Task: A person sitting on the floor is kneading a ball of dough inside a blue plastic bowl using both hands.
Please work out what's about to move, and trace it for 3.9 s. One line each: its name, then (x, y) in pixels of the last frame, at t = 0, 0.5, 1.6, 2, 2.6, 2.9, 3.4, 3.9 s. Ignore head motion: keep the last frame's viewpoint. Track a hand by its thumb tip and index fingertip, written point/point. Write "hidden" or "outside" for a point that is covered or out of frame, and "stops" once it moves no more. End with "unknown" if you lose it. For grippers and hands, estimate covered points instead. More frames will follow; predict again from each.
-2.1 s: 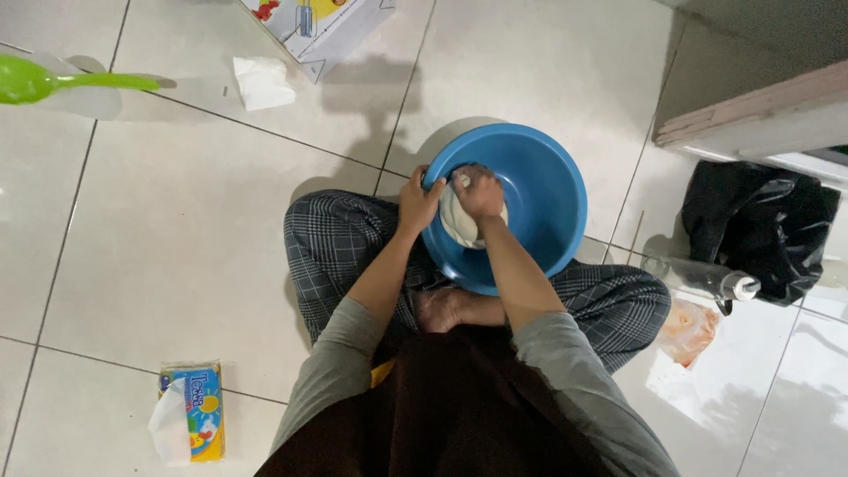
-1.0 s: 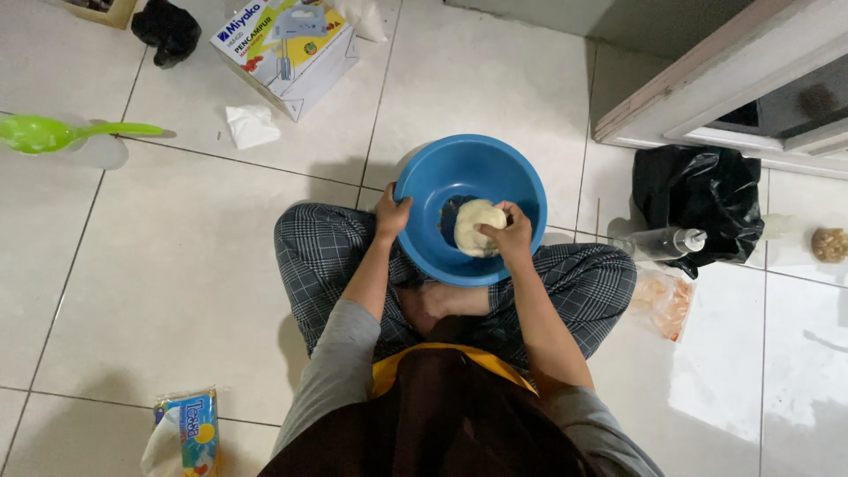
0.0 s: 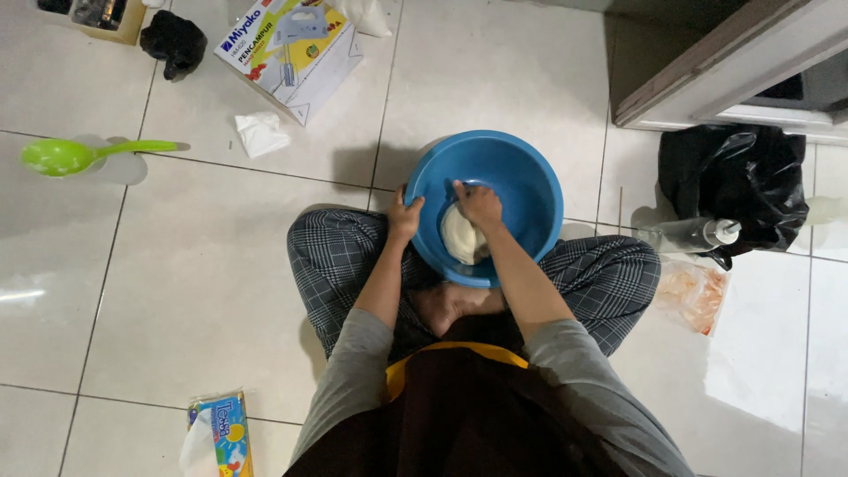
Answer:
white dough ball: (465, 233) (475, 250) (472, 217) (471, 210) (471, 221) (468, 235) (469, 254) (470, 216)
left hand: (424, 194)/(410, 184) (425, 200)/(410, 191) (429, 187)/(413, 187) (427, 193)/(411, 190) (427, 200)/(416, 193) (420, 202)/(411, 196) (416, 210)/(397, 194) (412, 209)/(404, 190)
right hand: (456, 180)/(467, 201) (449, 249)/(459, 248) (440, 198)/(454, 197) (438, 179)/(452, 184) (440, 191)/(454, 196) (437, 233)/(446, 209) (472, 251)/(474, 236) (466, 253)/(463, 234)

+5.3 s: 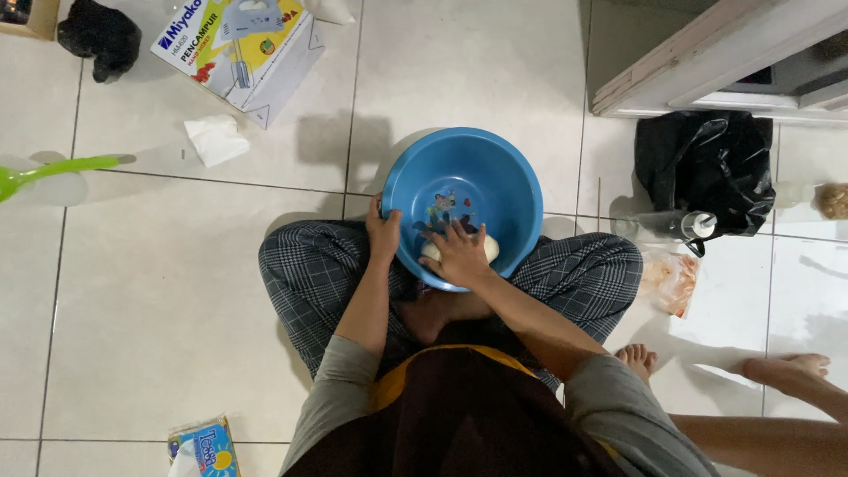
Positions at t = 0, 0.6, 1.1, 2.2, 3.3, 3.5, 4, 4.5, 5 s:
white dough ball: (461, 249) (453, 229) (452, 212) (458, 239) (461, 250) (459, 247) (455, 243) (454, 228) (460, 245)
blue plastic bowl: (462, 209) (465, 216) (468, 212) (471, 218) (467, 222) (468, 225) (472, 238) (471, 228) (475, 227)
left hand: (396, 211)/(387, 191) (400, 214)/(384, 199) (403, 211)/(389, 198) (403, 212)/(396, 194) (400, 217)/(389, 199) (403, 220)/(390, 202) (405, 229)/(393, 215) (407, 221)/(395, 208) (404, 221)/(398, 206)
right hand: (421, 260)/(433, 239) (411, 214)/(421, 210) (417, 184)/(425, 182) (432, 221)/(434, 218) (418, 256)/(425, 241) (413, 245)/(425, 237) (416, 217)/(424, 220) (431, 179)/(435, 189) (427, 219)/(429, 218)

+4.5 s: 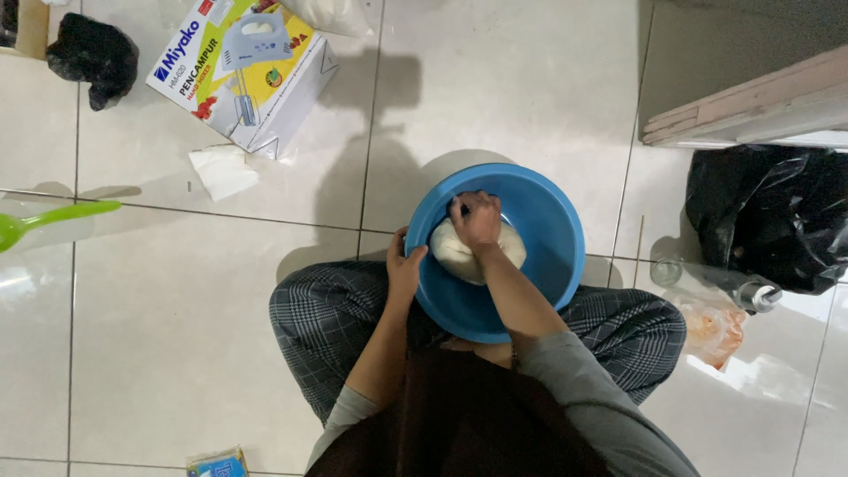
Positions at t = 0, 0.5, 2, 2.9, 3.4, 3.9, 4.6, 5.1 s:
white dough ball: (476, 250) (482, 269) (469, 270) (464, 261) (469, 240) (473, 253) (483, 302) (479, 268)
right hand: (453, 197)/(457, 206) (448, 242)/(449, 238) (438, 238)/(456, 229) (428, 252)/(435, 243) (448, 199)/(450, 203) (452, 217)/(457, 213) (472, 305)/(488, 281) (479, 270)/(500, 259)

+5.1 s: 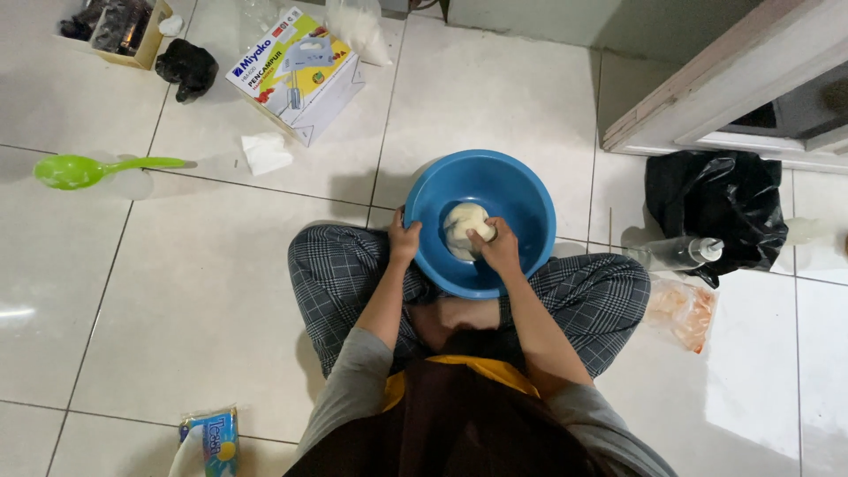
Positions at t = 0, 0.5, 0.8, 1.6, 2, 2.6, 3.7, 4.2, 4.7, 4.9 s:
white dough ball: (468, 231) (457, 230) (451, 242) (457, 238) (456, 229) (457, 230) (474, 264) (454, 245) (450, 241) (453, 237)
right hand: (467, 229)/(486, 225) (428, 206)/(444, 209) (423, 240)/(435, 226) (431, 218)/(438, 213) (428, 204)/(438, 205) (435, 198)/(441, 201) (473, 264)/(492, 247) (459, 265)/(467, 231) (430, 229)/(446, 219) (431, 225)/(444, 218)

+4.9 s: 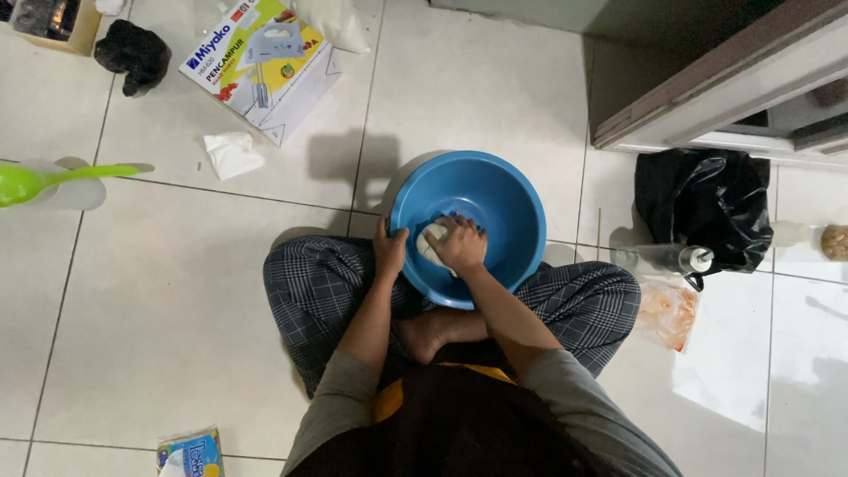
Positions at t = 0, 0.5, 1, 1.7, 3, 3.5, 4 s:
right hand: (425, 232)/(439, 224) (423, 218)/(435, 213) (435, 199)/(439, 203) (438, 208)/(447, 204) (468, 245)/(495, 222) (469, 262)/(482, 206) (438, 207)/(457, 220)

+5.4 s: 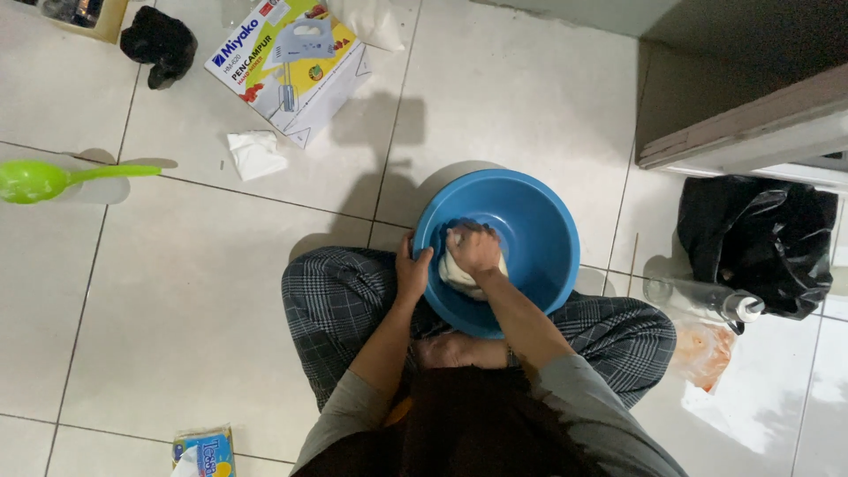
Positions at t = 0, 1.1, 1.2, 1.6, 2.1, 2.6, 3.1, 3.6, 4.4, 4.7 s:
white dough ball: (470, 265) (473, 281) (475, 288) (475, 289) (488, 246) (489, 243) (461, 268) (479, 276) (473, 245) (470, 265)
right hand: (450, 231)/(455, 236) (447, 253)/(450, 249) (445, 266)/(447, 257) (459, 289)/(475, 268) (479, 281)/(478, 266) (532, 206)/(522, 210) (436, 250)/(438, 248) (465, 276)/(484, 261) (478, 195)/(480, 195) (454, 237)/(452, 226)

